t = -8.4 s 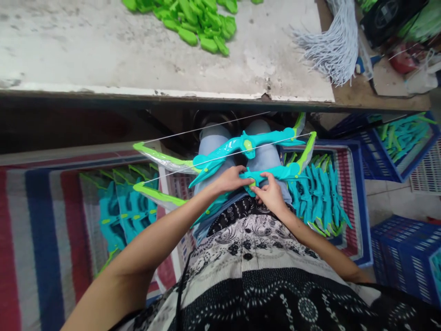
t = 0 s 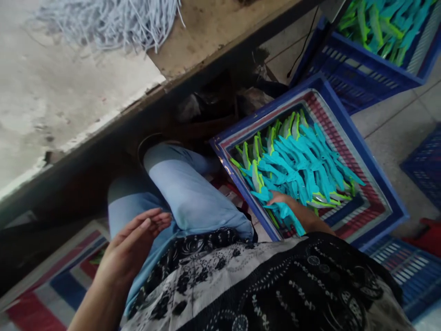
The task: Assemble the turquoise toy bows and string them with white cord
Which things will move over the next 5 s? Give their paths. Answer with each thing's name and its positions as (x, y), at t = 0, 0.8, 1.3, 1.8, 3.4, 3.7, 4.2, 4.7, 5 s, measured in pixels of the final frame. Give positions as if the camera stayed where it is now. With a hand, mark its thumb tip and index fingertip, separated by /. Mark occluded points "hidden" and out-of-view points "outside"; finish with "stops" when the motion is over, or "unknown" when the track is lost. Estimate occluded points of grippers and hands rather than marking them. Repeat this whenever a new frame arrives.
turquoise toy bow: hidden hidden hidden (284, 203) (107, 244) (119, 239) (106, 227) (124, 199) (122, 198)
turquoise toy bow: hidden hidden hidden hidden hidden (119, 265) (124, 258) (127, 257) (119, 260)
turquoise toy bow: hidden hidden hidden hidden hidden (187, 230) (165, 246) (146, 258) (123, 272)
left hand: (156, 218)/(160, 209) (147, 217)/(153, 211) (169, 207)/(172, 202) (236, 211)/(237, 197) (86, 256)/(105, 242) (119, 246)/(123, 240) (99, 231)/(113, 219) (116, 198)/(127, 195) (115, 196)/(123, 196)

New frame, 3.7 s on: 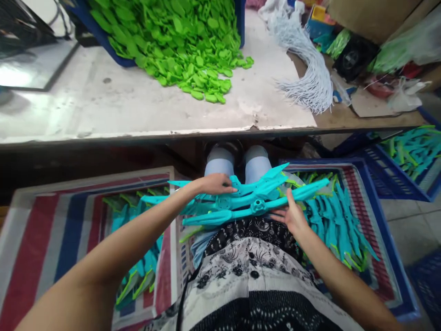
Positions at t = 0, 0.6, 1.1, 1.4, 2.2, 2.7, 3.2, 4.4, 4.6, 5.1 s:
turquoise toy bow: (234, 186) (232, 175) (246, 165) (240, 164) (241, 164) (239, 165) (236, 162) stops
turquoise toy bow: (224, 202) (219, 201) (216, 202) (213, 200) (219, 199) stops
turquoise toy bow: (257, 208) (244, 210) (233, 209) (224, 208) (243, 205) stops
green plastic cap: hidden hidden hidden hidden hidden (235, 134) (239, 161) (234, 162) (236, 163) (234, 158)
left hand: (237, 189)/(230, 189) (238, 174)/(230, 173) (250, 162)/(242, 164) (245, 161)/(236, 163) (240, 160)/(235, 155) (238, 159)/(240, 158) (237, 153)/(240, 156) (237, 154)/(235, 154) (239, 152)/(235, 148) (284, 168)/(286, 171)
right hand: (285, 188)/(275, 196) (241, 220)/(237, 202) (225, 213)/(227, 208) (221, 209)/(222, 213) (241, 104)/(240, 107) (236, 134)/(236, 137) (241, 164)/(240, 161) (249, 172)/(249, 165) (294, 121)/(289, 124) (303, 117)/(303, 123)

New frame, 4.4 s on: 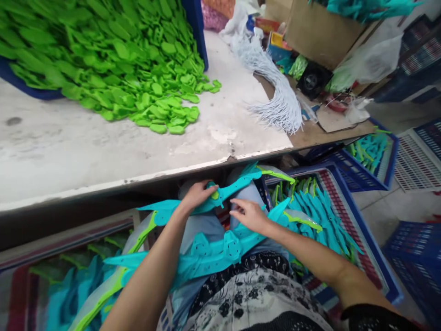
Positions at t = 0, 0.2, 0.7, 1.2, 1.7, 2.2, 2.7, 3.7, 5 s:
turquoise toy bow: (214, 196) (216, 197) (214, 197) (214, 196) (216, 195) (212, 196) (226, 195) (241, 186) (246, 187)
green plastic cap: (215, 195) (217, 196) (214, 194) (213, 194) (216, 192) (211, 194) (226, 191) hidden hidden
white cord: hidden hidden (289, 131) (295, 155) (293, 156) (294, 161) (253, 200) (224, 231) (195, 225)
left hand: (217, 186)/(215, 183) (219, 184)/(214, 178) (269, 194)/(272, 196) (290, 188)/(291, 187) (293, 188)/(293, 187) (286, 189)/(279, 193) (173, 215)/(171, 224) (194, 222)/(203, 222) (79, 225)/(92, 221)
right hand: (233, 206)/(232, 196) (272, 146)/(268, 149) (280, 142)/(281, 146) (298, 182)/(296, 184) (293, 184)/(292, 185) (290, 187)/(291, 174) (294, 177)/(295, 163) (207, 200)/(200, 183) (206, 202)/(201, 192)

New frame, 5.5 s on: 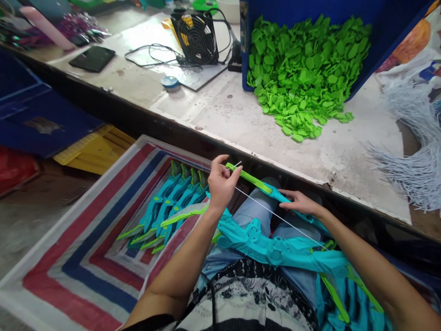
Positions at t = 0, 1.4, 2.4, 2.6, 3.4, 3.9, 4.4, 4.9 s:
turquoise toy bow: (315, 220) (277, 205) (294, 210) (296, 210) (299, 212) (311, 220) (424, 210) (349, 212)
white cord: (277, 216) (253, 204) (284, 225) (293, 233) (287, 232) (274, 216) outside (314, 248)
left hand: (239, 167)/(231, 161) (226, 171)/(233, 174) (219, 168)/(218, 171) (225, 174)/(226, 173) (228, 183)/(226, 188) (227, 180)/(229, 178) (279, 264)/(290, 241) (283, 276)/(289, 269)
right hand: (279, 206)/(275, 192) (239, 135)/(240, 141) (223, 169)/(218, 170) (226, 171)/(224, 174) (229, 183)/(228, 186) (275, 202)/(276, 185) outside (387, 223)/(386, 220)

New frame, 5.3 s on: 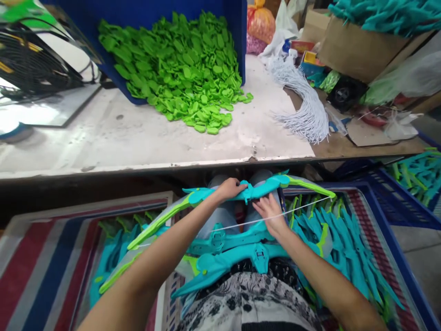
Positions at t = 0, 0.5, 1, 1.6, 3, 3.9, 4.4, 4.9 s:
turquoise toy bow: (248, 191) (243, 188) (245, 188) (244, 188) (246, 188) (207, 179) hidden outside
green plastic cap: hidden hidden (241, 155) (246, 184) (247, 185) hidden hidden hidden
white cord: (245, 223) (233, 222) (235, 220) (230, 224) (236, 223) (217, 198) hidden outside
left hand: (248, 184)/(241, 190) (244, 182)/(237, 186) (242, 180)/(242, 181) (243, 180)/(244, 182) (248, 179)/(243, 183) (217, 186)/(208, 167) unknown
right hand: (259, 200)/(260, 194) (236, 129)/(227, 123) (241, 155)/(239, 153) (247, 184)/(244, 180) (245, 187)/(250, 180) (252, 208)/(247, 203) (21, 249)/outside (87, 250)/(38, 258)

